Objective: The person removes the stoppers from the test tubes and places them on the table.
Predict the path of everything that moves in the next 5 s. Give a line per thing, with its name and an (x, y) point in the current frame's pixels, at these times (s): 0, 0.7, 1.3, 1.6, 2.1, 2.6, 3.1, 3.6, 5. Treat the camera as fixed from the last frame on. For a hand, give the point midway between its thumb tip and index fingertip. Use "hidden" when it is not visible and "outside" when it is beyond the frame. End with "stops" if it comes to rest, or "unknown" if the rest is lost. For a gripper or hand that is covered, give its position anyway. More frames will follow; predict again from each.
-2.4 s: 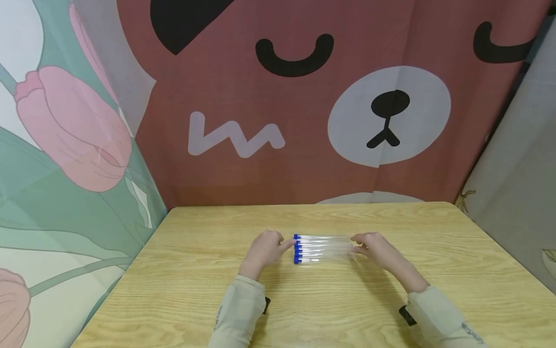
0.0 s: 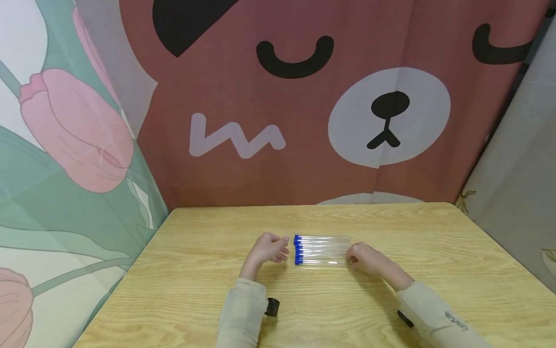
clear test tube: (326, 262) (328, 258) (331, 250) (330, 244) stops
blue stopper: (298, 262) (299, 261) (301, 254) (301, 245) (297, 239) (295, 238) (294, 235) (293, 237) (285, 235)
left hand: (291, 242) (290, 244) (290, 244) (292, 244) (302, 244) (303, 243) (302, 238) (299, 240) (292, 237)
right hand: (353, 268) (353, 260) (357, 247) (357, 244) (354, 244) (353, 243) (353, 242) (352, 242) (358, 243)

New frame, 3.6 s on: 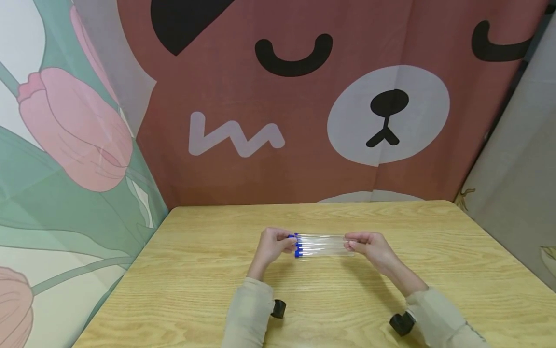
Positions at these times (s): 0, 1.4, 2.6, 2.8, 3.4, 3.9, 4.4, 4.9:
clear test tube: (323, 237) (327, 238) (326, 254) (324, 255) (325, 258) (325, 261) stops
right hand: (351, 240) (357, 241) (355, 256) (352, 257) (352, 261) (351, 263) stops

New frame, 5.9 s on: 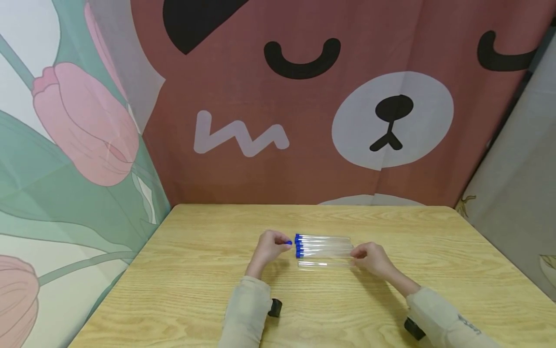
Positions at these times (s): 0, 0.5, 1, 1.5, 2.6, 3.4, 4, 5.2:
blue stopper: (288, 243) (287, 248) (289, 253) (290, 256) (290, 262) stops
left hand: (293, 245) (291, 250) (293, 256) (294, 259) (292, 264) (294, 238) (293, 234) (292, 242)
right hand: (355, 261) (354, 263) (354, 263) (355, 264) (354, 263) (355, 249) (351, 252) (350, 261)

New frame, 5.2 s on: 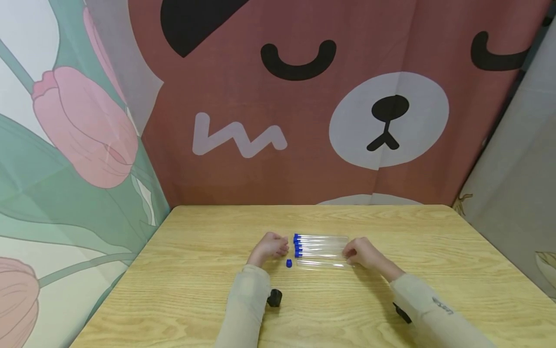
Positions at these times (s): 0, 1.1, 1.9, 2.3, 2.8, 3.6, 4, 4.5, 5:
clear test tube: (325, 255) (326, 244) (326, 225) (325, 225) (324, 228) (322, 229) stops
blue stopper: (298, 255) (298, 249) (298, 221) (296, 222) (295, 226) (291, 227) stops
left hand: (290, 242) (291, 237) (297, 232) (297, 229) (297, 226) (299, 228) stops
right hand: (348, 260) (349, 239) (353, 227) (352, 227) (350, 224) (348, 226) (349, 228) stops

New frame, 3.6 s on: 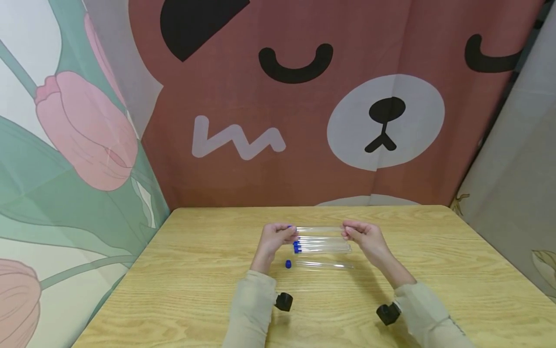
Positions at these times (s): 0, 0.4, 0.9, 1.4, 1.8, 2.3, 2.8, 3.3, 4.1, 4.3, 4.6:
clear test tube: (321, 229) (320, 231) (321, 232) (320, 233) (319, 233) (319, 234) (321, 233) (323, 237) (322, 247) (321, 250) (321, 253)
right hand: (346, 227) (347, 228) (348, 230) (347, 232) (346, 233) (347, 232) (350, 232) (353, 236) (350, 247) stops

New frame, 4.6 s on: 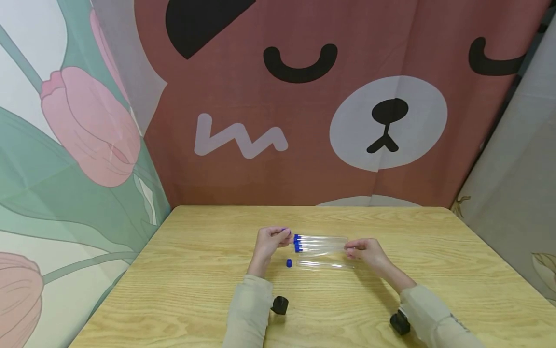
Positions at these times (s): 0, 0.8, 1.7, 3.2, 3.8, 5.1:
blue stopper: (285, 230) (285, 231) (286, 233) (286, 230) (284, 238) (288, 255)
left hand: (292, 230) (291, 231) (293, 234) (291, 230) (289, 238) (292, 255)

